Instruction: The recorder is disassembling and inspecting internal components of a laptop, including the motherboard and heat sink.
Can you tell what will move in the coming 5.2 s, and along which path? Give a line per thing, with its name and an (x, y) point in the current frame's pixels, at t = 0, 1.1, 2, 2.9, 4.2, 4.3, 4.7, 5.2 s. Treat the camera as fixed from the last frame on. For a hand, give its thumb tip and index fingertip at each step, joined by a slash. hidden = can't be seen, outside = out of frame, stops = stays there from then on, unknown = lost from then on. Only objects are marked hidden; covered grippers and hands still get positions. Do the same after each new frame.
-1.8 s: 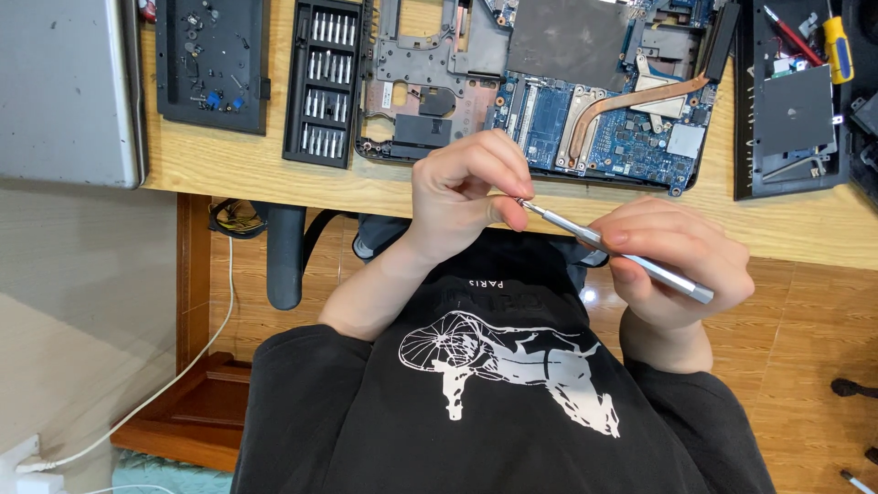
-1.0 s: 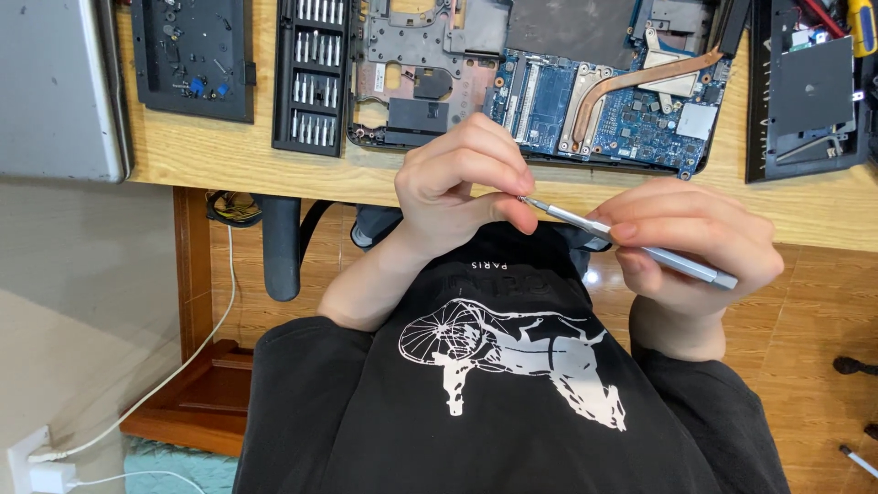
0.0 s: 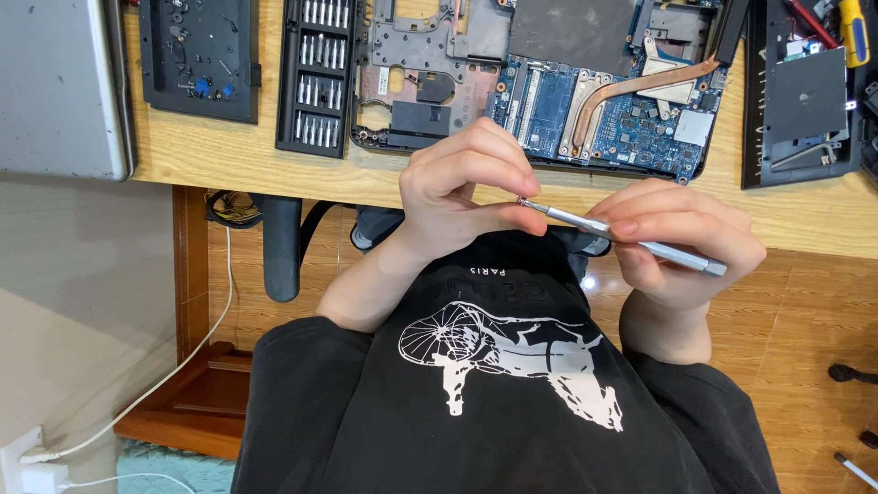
silver precision screwdriver: (624, 237) (678, 186) (627, 143) (699, 71) (653, 35) (654, 26) (661, 25) (649, 37)
small metal screw: (523, 202) (573, 159) hidden (599, 76) hidden hidden hidden hidden
left hand: (544, 237)/(528, 186) (590, 187)/(576, 154) (615, 160)/(604, 125) (595, 171)/(597, 112) (609, 163)/(613, 112) (608, 146)/(614, 108) (627, 73)/(613, 56) (621, 76)/(616, 65)
right hand: (613, 230)/(623, 219) (669, 179)/(670, 166) (670, 141)/(644, 140) (710, 62)/(688, 70) (637, 41)/(644, 28) (635, 42)/(637, 26) (639, 55)/(633, 38) (669, 62)/(675, 27)

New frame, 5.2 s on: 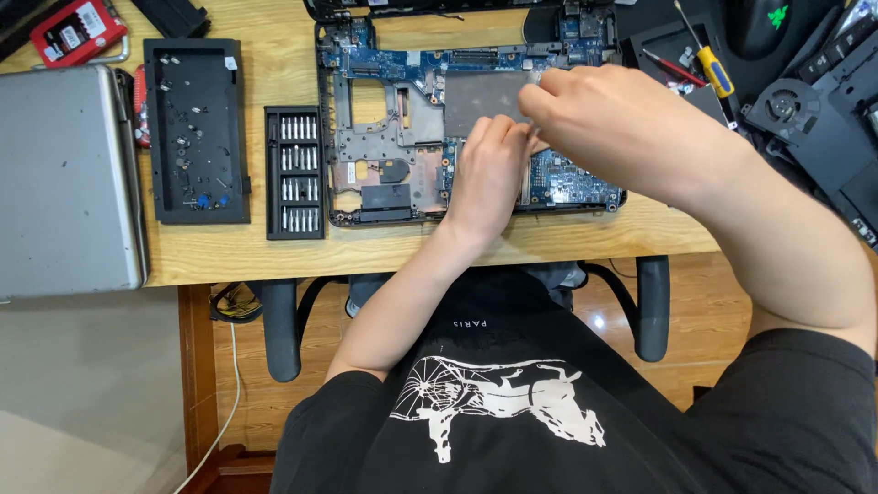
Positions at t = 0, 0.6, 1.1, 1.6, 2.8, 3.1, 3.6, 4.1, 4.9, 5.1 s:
silver precision screwdriver: (535, 115) hidden hidden hidden (596, 135) (578, 165) (540, 201) (541, 204) (547, 209) (551, 207)
left hand: (534, 142)/(528, 135) (536, 218)/(525, 184) (527, 222)/(521, 184) (531, 222)/(523, 185) (189, 120)/(182, 113) (384, 171)/(386, 165) (458, 191)/(472, 179) (468, 195)/(476, 183) (475, 203)/(475, 185) (478, 205)/(477, 187)
right hand: (555, 129)/(551, 106) (539, 126)/(564, 106) (545, 129)/(570, 108) (544, 133)/(574, 112) (610, 135)/(610, 135) (589, 160)/(589, 155) (551, 201)/(565, 190) (549, 201)/(559, 194) (555, 205)/(568, 196) (556, 205)/(568, 197)

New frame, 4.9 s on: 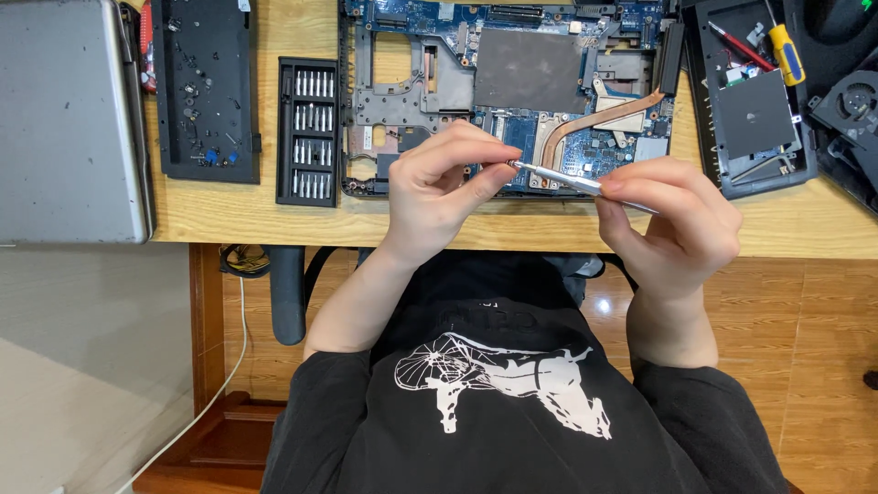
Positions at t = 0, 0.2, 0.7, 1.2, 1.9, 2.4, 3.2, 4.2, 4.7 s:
silver precision screwdriver: (590, 188) (594, 187) (599, 189) (604, 193) (603, 196) (603, 194) (604, 203) (585, 195) (583, 185)
small metal screw: (513, 163) (517, 166) (521, 170) (522, 173) (522, 172) (523, 175) (524, 179) (533, 192) (533, 181)
left hand: (508, 174)/(511, 153) (512, 177)/(515, 156) (517, 176)/(518, 160) (517, 181)/(517, 163) (518, 179)/(518, 162) (518, 179)/(520, 163) (522, 188)/(519, 169) (552, 204)/(548, 179) (553, 194)/(552, 168)
right hand: (599, 185)/(617, 177) (599, 185)/(617, 177) (600, 189)/(618, 184) (609, 190)/(628, 185) (603, 192)/(620, 190) (608, 193)/(623, 188) (603, 201)/(626, 193) (606, 202)/(599, 187) (608, 194)/(599, 180)

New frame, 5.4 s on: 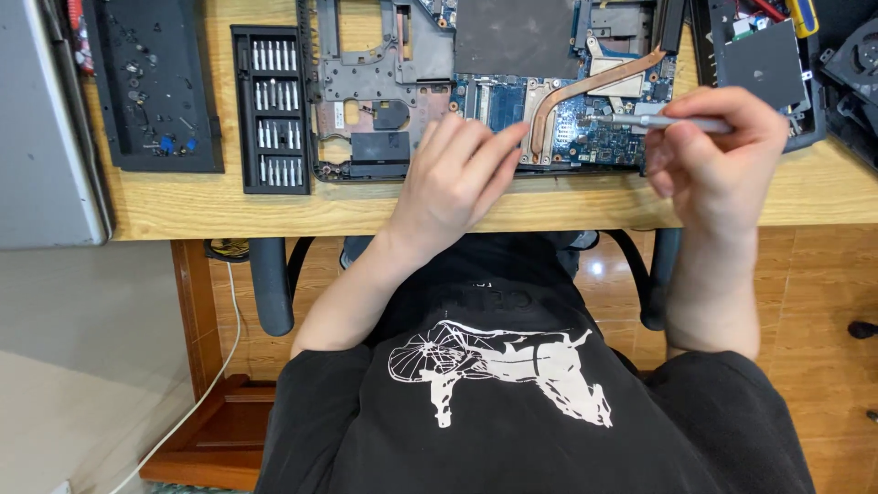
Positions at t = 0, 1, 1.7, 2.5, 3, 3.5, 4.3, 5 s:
silver precision screwdriver: (654, 122) (590, 126) (571, 130) (619, 111) (621, 112) (619, 112) (580, 153) (567, 150)
small metal screw: (582, 119) (533, 145) (520, 146) hidden hidden hidden (529, 155) (529, 152)
left hand: (516, 155)/(521, 125) (539, 196)/(541, 146) (532, 195)/(540, 142) (520, 163)/(519, 148) (526, 164)/(525, 147) (506, 165)/(531, 138) (521, 161)/(518, 141) (524, 163)/(516, 146)
right hand: (685, 123)/(678, 121) (597, 130)/(600, 111) (576, 142)/(575, 120) (621, 108)/(622, 96) (627, 113)/(625, 106) (631, 110)/(631, 101) (588, 155)/(591, 146) (582, 157)/(586, 149)

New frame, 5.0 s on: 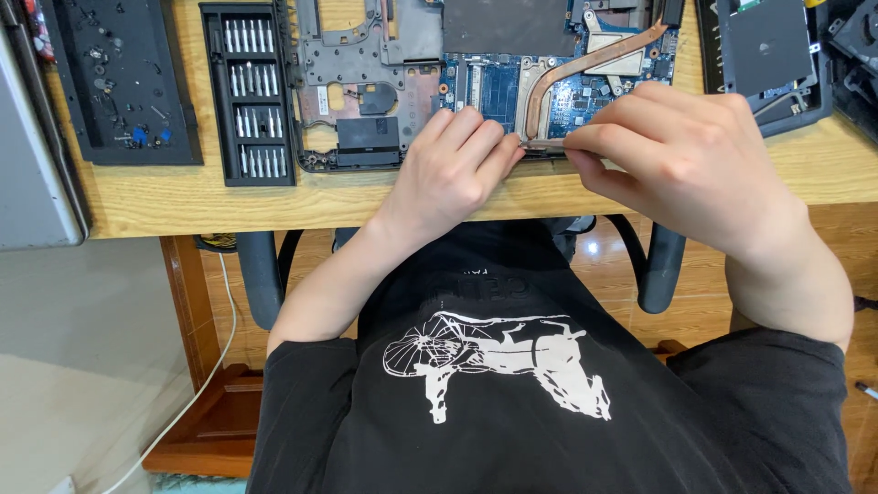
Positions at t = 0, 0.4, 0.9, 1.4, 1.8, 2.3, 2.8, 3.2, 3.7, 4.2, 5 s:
silver precision screwdriver: (562, 144) (558, 145) (556, 145) (542, 141) hidden hidden hidden (556, 133) (557, 133) (542, 138) hidden
left hand: (518, 156)/(508, 139) (517, 156)/(509, 141) (516, 156)/(512, 142) (517, 153)/(514, 133) (520, 153)/(516, 138) (511, 152)/(514, 136) (521, 157)/(524, 129) (522, 153)/(522, 135) (516, 156)/(515, 140) stops
right hand: (579, 151)/(583, 143) (577, 156)/(581, 148) (576, 151)/(583, 144) (585, 165)/(566, 137) (595, 147)/(560, 127) (594, 155)/(573, 130) (605, 145)/(562, 116) (588, 146)/(609, 127) (589, 143)/(608, 124) (575, 155)/(584, 126) (590, 151)/(555, 132)

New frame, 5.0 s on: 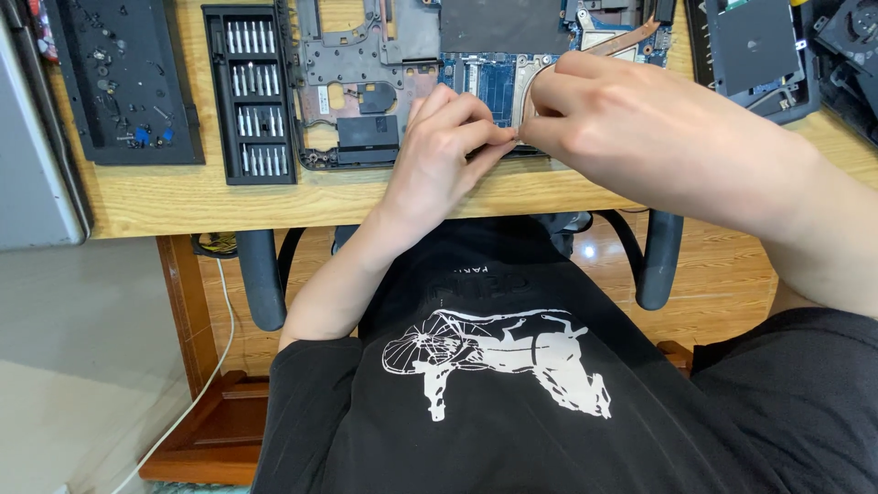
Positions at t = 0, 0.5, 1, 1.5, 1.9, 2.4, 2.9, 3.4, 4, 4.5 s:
left hand: (510, 147)/(503, 137) (510, 148)/(509, 136) (504, 152)/(514, 134) (515, 150)/(515, 134) (517, 147)/(516, 132) (512, 149)/(513, 137) (508, 149)/(514, 131) (495, 129)/(503, 108) (483, 114)/(492, 101) (482, 113)/(490, 102)
right hand: (581, 148)/(547, 129) (589, 153)/(549, 133) (591, 154)/(540, 124) (579, 146)/(558, 124) (574, 146)/(560, 126) (572, 151)/(558, 132) (561, 144)/(559, 125) (525, 147)/(557, 122) (545, 140)/(562, 112) (544, 143)/(559, 113)

